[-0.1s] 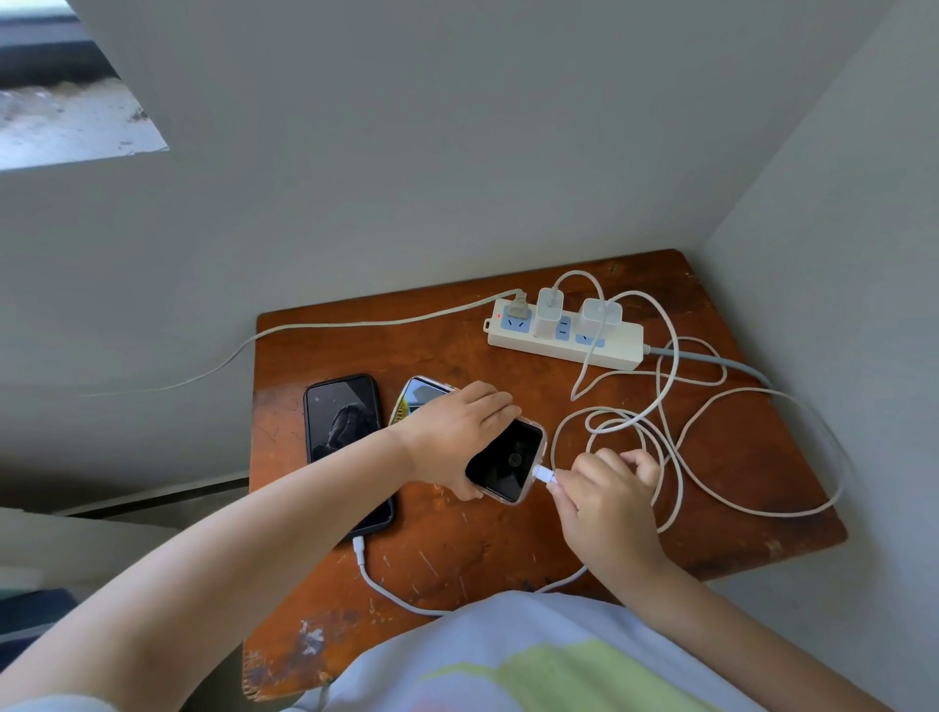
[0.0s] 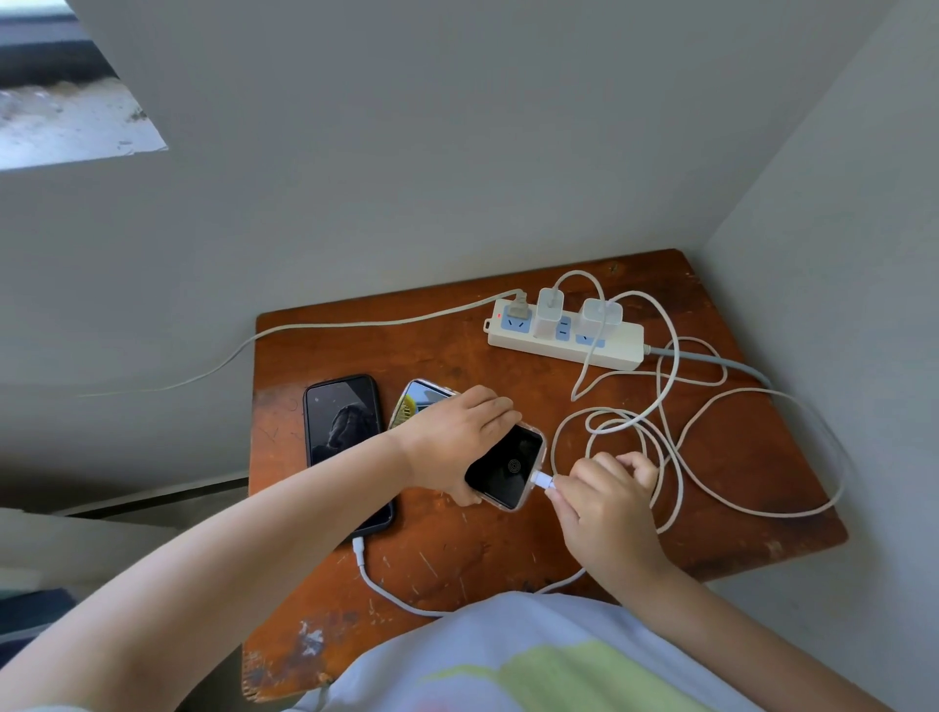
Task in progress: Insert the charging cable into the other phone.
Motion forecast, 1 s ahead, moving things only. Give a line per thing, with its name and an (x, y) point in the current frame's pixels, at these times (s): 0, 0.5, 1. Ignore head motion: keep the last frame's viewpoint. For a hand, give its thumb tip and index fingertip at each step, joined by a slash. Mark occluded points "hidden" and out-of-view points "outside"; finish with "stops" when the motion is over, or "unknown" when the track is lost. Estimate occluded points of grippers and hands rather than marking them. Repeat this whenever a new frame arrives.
smartphone in a clear case: (468, 443) (458, 418) (448, 422)
white charging cable: (543, 480) (506, 481) (461, 500)
left hand: (491, 484)/(521, 404) (448, 456)/(512, 413) (435, 445)/(496, 430)
right hand: (561, 491)/(565, 495) (544, 518)/(546, 507) (533, 509)/(528, 477)

